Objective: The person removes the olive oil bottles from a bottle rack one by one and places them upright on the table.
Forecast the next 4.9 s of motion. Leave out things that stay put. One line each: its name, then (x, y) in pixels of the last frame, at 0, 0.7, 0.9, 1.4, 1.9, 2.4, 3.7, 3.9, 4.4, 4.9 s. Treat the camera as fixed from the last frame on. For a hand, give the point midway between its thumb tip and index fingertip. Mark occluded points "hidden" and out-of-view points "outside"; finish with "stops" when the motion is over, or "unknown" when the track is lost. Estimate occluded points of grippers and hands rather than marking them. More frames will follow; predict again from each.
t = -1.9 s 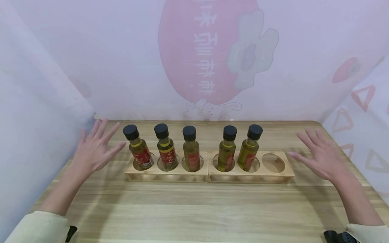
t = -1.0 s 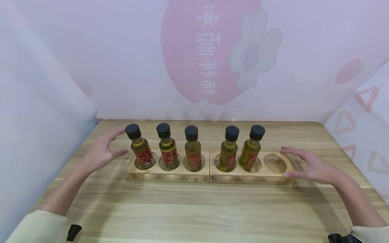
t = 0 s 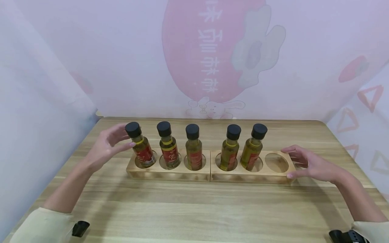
olive oil bottle with red label and black cap: (141, 146) (141, 146) (141, 146) (141, 146) (141, 145) (139, 142) (135, 136) (134, 134) (132, 129) (133, 124)
left hand: (130, 136) (139, 137) (140, 137) (139, 136) (139, 134) (135, 130) (130, 121) (128, 118) (126, 113) (127, 106)

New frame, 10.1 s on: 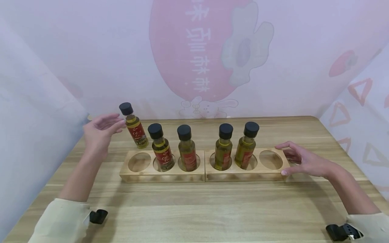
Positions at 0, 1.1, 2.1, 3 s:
left hand: (117, 118) (137, 120) (151, 129) (155, 132)

